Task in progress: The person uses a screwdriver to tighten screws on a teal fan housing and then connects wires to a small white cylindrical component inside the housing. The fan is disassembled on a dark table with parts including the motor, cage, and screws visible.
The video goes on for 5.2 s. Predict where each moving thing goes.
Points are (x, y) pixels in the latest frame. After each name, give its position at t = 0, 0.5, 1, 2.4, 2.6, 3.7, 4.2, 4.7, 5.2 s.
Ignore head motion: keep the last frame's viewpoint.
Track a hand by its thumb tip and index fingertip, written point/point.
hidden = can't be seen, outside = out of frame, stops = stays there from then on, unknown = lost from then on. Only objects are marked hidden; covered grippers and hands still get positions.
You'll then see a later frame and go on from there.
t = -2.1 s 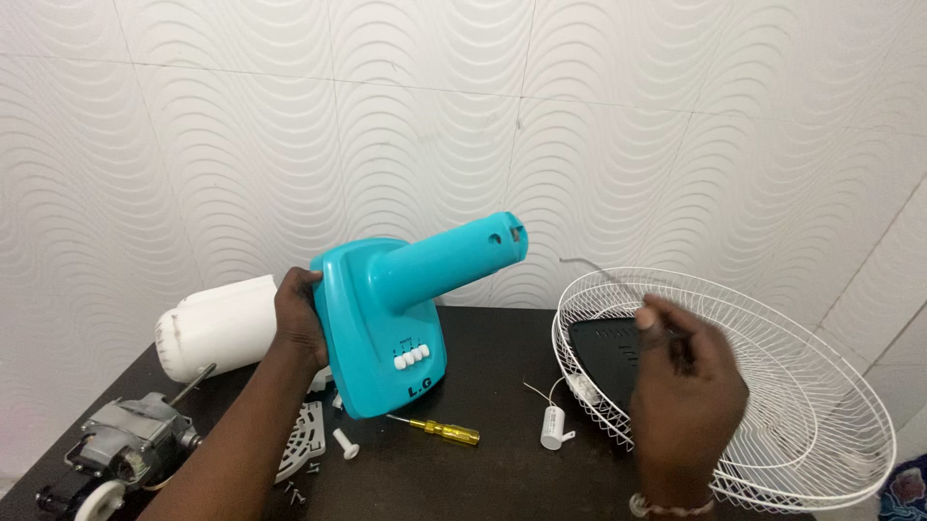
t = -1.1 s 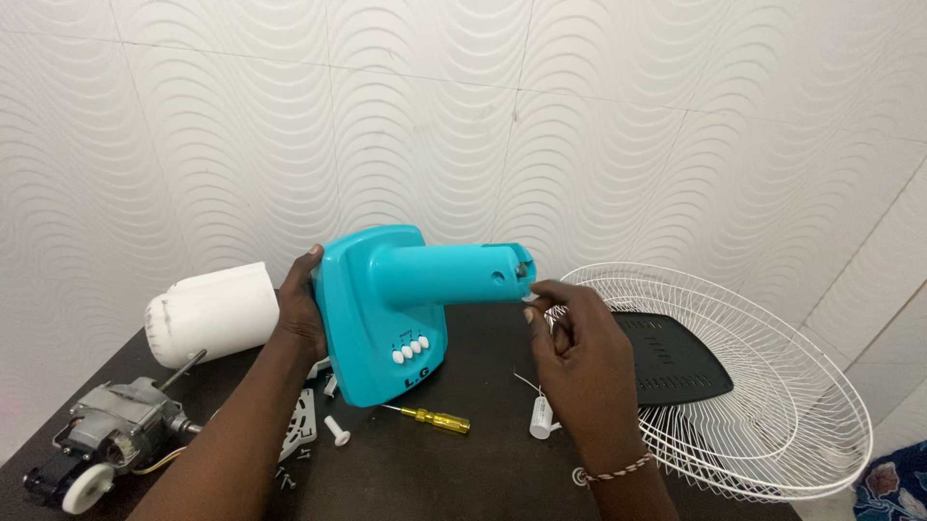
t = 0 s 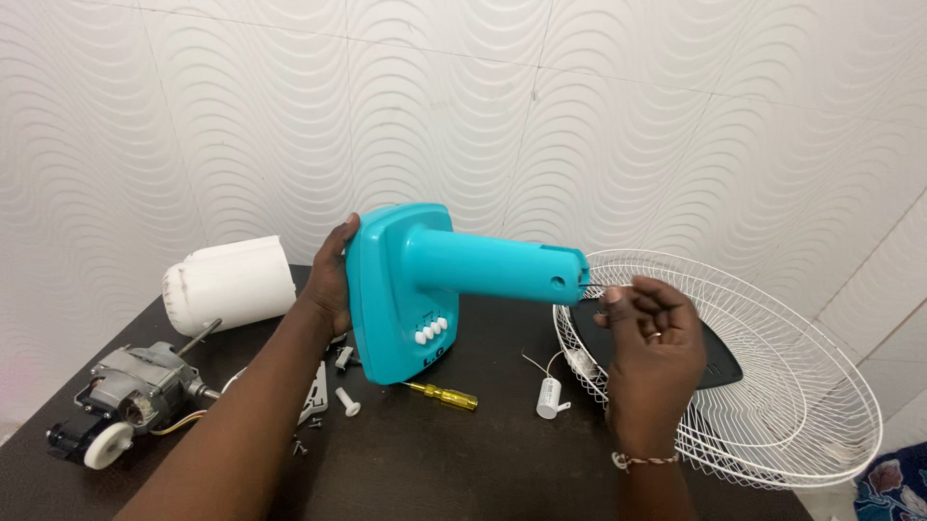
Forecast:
teal fan base housing: (430, 282) (423, 278) (440, 279) (457, 279) (458, 280) (479, 301) (478, 306) (455, 294) (432, 261)
thin black wire: (597, 287) (562, 282) hidden hidden hidden (561, 400) hidden hidden hidden
left hand: (353, 215)/(385, 232) (339, 215)/(384, 228) (359, 216)/(402, 231) (389, 220)/(414, 227) (390, 220)/(408, 233) (440, 269)/(438, 255) (446, 315)/(446, 295) (452, 352)/(446, 311) (442, 291)/(431, 269)
right hand: (615, 291)/(630, 280) (568, 293)/(584, 284) (602, 290)/(614, 282) (621, 314)/(637, 293) (620, 318)/(631, 297) (582, 424)/(582, 411) (606, 421)/(617, 414) (500, 383)/(526, 369) (448, 370)/(479, 335)

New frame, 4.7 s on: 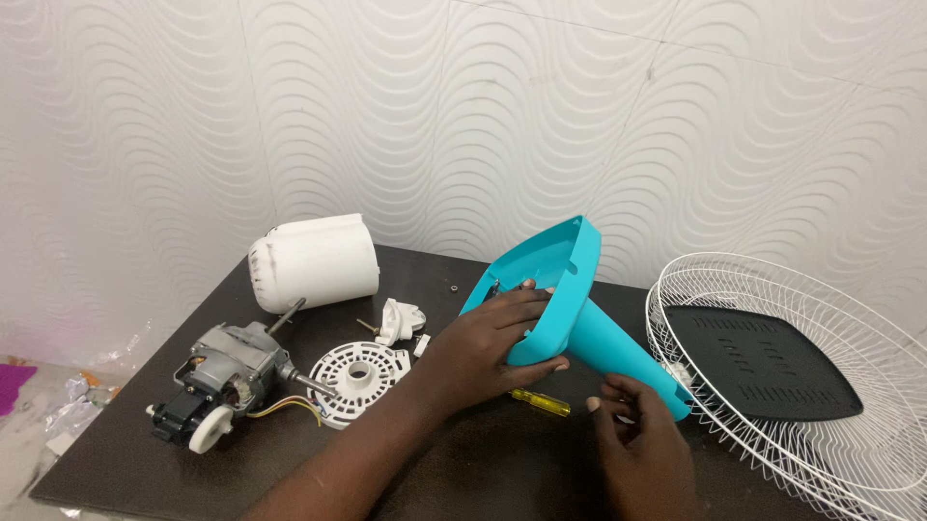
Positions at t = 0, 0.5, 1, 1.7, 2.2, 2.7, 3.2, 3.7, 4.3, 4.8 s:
teal fan base housing: (565, 307) (546, 272) (553, 261) (554, 280) (560, 293) (553, 289) (552, 287) (549, 282) (556, 276) (560, 280)
thin black wire: hidden hidden hidden (555, 278) (554, 290) (558, 283) (553, 286) (531, 304) hidden hidden
left hand: (560, 370)/(553, 324) (557, 306)/(542, 279) (600, 278)/(576, 251) (518, 296)/(539, 280) (524, 303)/(534, 286) (531, 312)/(542, 296) (526, 312)/(541, 304) (522, 307)/(532, 300) (516, 311)/(533, 304) (516, 310)/(532, 308)
right hand: (588, 398)/(612, 384) (540, 382)/(567, 345) (506, 360)/(536, 304) (564, 334)/(581, 298) (568, 343)/(595, 314) (578, 324)/(600, 305) (614, 311)/(631, 304) (535, 321)/(534, 303) (550, 312)/(544, 296) (553, 312)/(540, 300)

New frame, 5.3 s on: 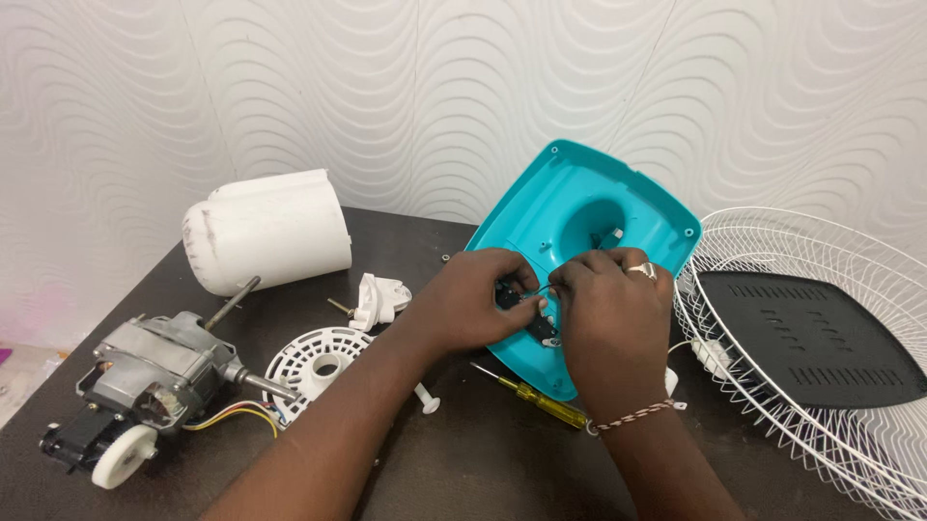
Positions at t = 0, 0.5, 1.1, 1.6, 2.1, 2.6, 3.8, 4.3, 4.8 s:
thin black wire: (546, 287) (538, 282) (542, 301) (534, 298) (532, 298) (533, 299) (595, 239) (604, 240) (606, 241)
left hand: (534, 305)/(529, 289) (530, 289)/(529, 276) (513, 290)/(518, 279) (521, 303)/(525, 288) (518, 305)/(526, 291) (520, 304)/(527, 288) (530, 300)/(523, 290) (528, 295)/(524, 287) (521, 311)/(518, 298)
right hand: (556, 285)/(556, 279) (540, 286)/(542, 266) (552, 286)/(552, 279) (557, 292)/(546, 288) (560, 295)/(544, 291) stops

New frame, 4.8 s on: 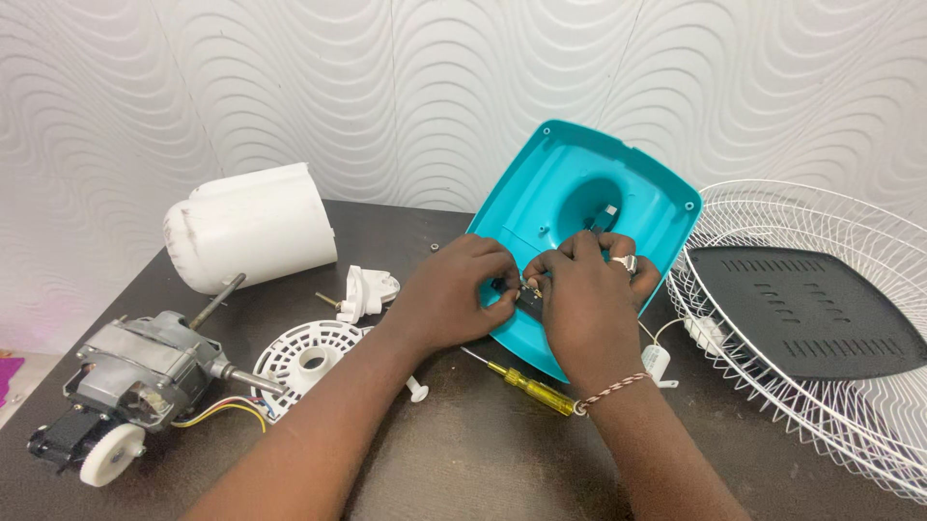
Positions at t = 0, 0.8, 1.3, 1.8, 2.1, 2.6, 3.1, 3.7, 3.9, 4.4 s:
teal fan base housing: (582, 234) (579, 235) (575, 233) (579, 234) (578, 234) (574, 230) (572, 232) (567, 235) (570, 233) (571, 262)
thin black wire: (594, 220) (596, 223) (593, 220) (595, 222) (593, 220) (594, 218) (592, 221) (566, 226) (567, 235) (569, 263)
left hand: (510, 295)/(506, 282) (514, 294)/(517, 279) (516, 291)/(522, 271) (515, 291)/(519, 277) (514, 288)/(517, 271) (515, 284)/(515, 270) (510, 284)/(512, 271) (511, 287)/(515, 269) (508, 287)/(514, 269) (482, 261)/(491, 248)
right hand: (540, 281)/(533, 279) (538, 279)/(534, 276) (547, 275)/(538, 267) (545, 272)/(539, 272) (550, 277)/(538, 269) (547, 277)/(534, 266) (540, 273)/(538, 263) (549, 271)/(537, 248) (536, 261)/(528, 246) (609, 305)/(602, 296)

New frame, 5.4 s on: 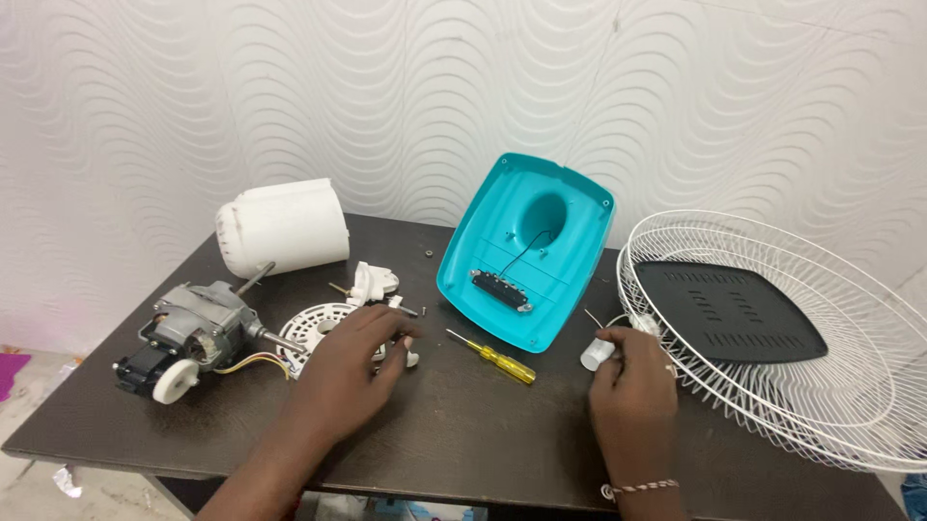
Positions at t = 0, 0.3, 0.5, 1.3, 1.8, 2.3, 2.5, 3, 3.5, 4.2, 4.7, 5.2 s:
small white cylindrical capacitor: (597, 353) (597, 355) (589, 357) (575, 255) (558, 234) (552, 254) (552, 266) hidden hidden hidden hidden hidden
left hand: (404, 346)/(412, 333) (448, 350)/(452, 342) (458, 355)/(465, 346) (504, 289)/(513, 266) (482, 237)/(485, 236) (490, 253)/(493, 246) (499, 260)/(499, 251) (512, 261)/(513, 253) (507, 261)/(504, 254) (500, 270)/(505, 259) (502, 270)/(508, 257) (502, 272)/(512, 254)
right hand: (615, 359)/(608, 340) (604, 372)/(592, 343) (589, 371)/(590, 342) (596, 250)/(577, 240) (557, 230)/(573, 214) (542, 254)/(559, 241) (545, 266)/(560, 258) (514, 264)/(526, 253) (526, 267)/(529, 257) (533, 271)/(531, 267) (533, 273)/(533, 266) (536, 282)/(528, 268)

